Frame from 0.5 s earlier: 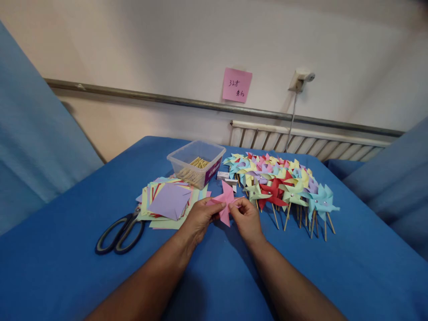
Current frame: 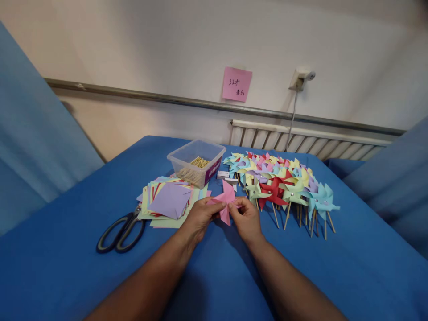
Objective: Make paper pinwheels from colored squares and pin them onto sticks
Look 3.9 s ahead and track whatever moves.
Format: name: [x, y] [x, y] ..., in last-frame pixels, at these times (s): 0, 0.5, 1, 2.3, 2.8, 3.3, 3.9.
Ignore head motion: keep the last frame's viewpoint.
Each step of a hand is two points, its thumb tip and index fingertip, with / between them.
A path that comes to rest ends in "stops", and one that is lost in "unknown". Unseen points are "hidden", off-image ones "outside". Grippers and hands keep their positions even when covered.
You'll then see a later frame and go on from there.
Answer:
pink paper pinwheel: [225, 202] [226, 202] [226, 203] [228, 204] [227, 204] [222, 200] [213, 191]
left hand: [227, 203]/[225, 204] [227, 204]/[225, 204] [227, 204]/[224, 205] [227, 203]/[225, 207] [227, 209]/[223, 211] [220, 202]/[212, 207] [214, 193]/[208, 199]
right hand: [231, 205]/[232, 209] [231, 204]/[234, 210] [230, 205]/[234, 211] [229, 204]/[234, 194] [228, 207]/[232, 196] [232, 201]/[232, 195] [233, 192]/[231, 191]

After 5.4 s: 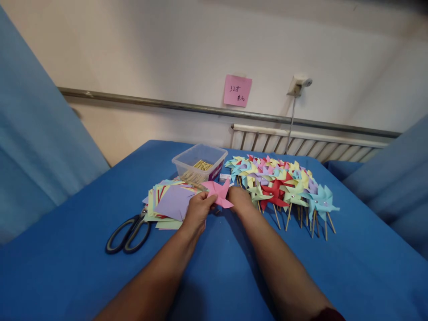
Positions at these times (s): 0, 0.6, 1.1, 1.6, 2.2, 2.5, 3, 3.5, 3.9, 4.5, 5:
right hand: [227, 197]/[227, 199] [229, 192]/[230, 192] [229, 216]/[228, 219] unknown

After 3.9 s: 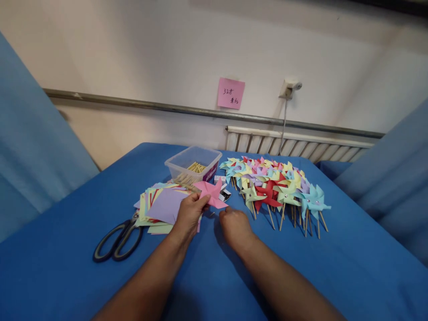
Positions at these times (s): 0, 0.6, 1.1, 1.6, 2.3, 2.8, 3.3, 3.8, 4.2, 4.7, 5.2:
pink paper pinwheel: [211, 193] [211, 194] [212, 194] [220, 198] [221, 199] [221, 199] [221, 199] [222, 198] [224, 199] [224, 200] [225, 206]
left hand: [212, 196]/[207, 202] [212, 196]/[207, 202] [212, 196]/[208, 201] [221, 203]/[220, 207] [224, 205]/[221, 208] [223, 204]/[220, 208] [224, 204]/[222, 208] stops
right hand: [225, 219]/[221, 219] [229, 219]/[224, 219] [231, 213]/[229, 214] [225, 208]/[224, 210] [229, 205]/[227, 208] [230, 206]/[226, 208] [230, 205]/[227, 207] [229, 206]/[227, 207] [229, 206]/[227, 209] [225, 206]/[234, 186] [226, 207]/[225, 203]

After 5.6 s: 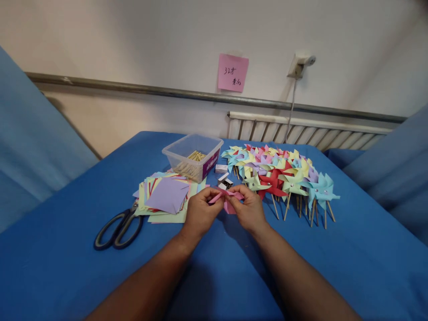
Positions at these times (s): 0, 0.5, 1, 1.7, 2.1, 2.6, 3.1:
pink paper pinwheel: [225, 196] [226, 195] [225, 193] [227, 189] [225, 189] [216, 185] [212, 190]
left hand: [225, 198]/[224, 198] [227, 196]/[225, 195] [226, 195]/[223, 195] [222, 194]/[219, 185] [233, 202]/[232, 192] [219, 190]/[222, 187] [217, 189]/[218, 190]
right hand: [229, 195]/[227, 195] [227, 193]/[228, 194] [225, 195]/[229, 196] [238, 191]/[234, 190] [236, 194]/[231, 189] [224, 205]/[217, 190] [219, 209]/[215, 196]

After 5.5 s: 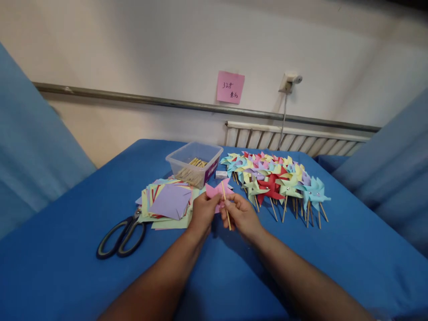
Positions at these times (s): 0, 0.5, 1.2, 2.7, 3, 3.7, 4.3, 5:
wooden stick: [227, 208] [228, 212] [233, 219] stops
right hand: [224, 201]/[222, 202] [225, 205]/[224, 210] [229, 203]/[230, 211] [228, 201]/[227, 210] [230, 201]/[226, 208] [228, 203]/[227, 209] [228, 203]/[229, 209] [228, 202]/[231, 208]

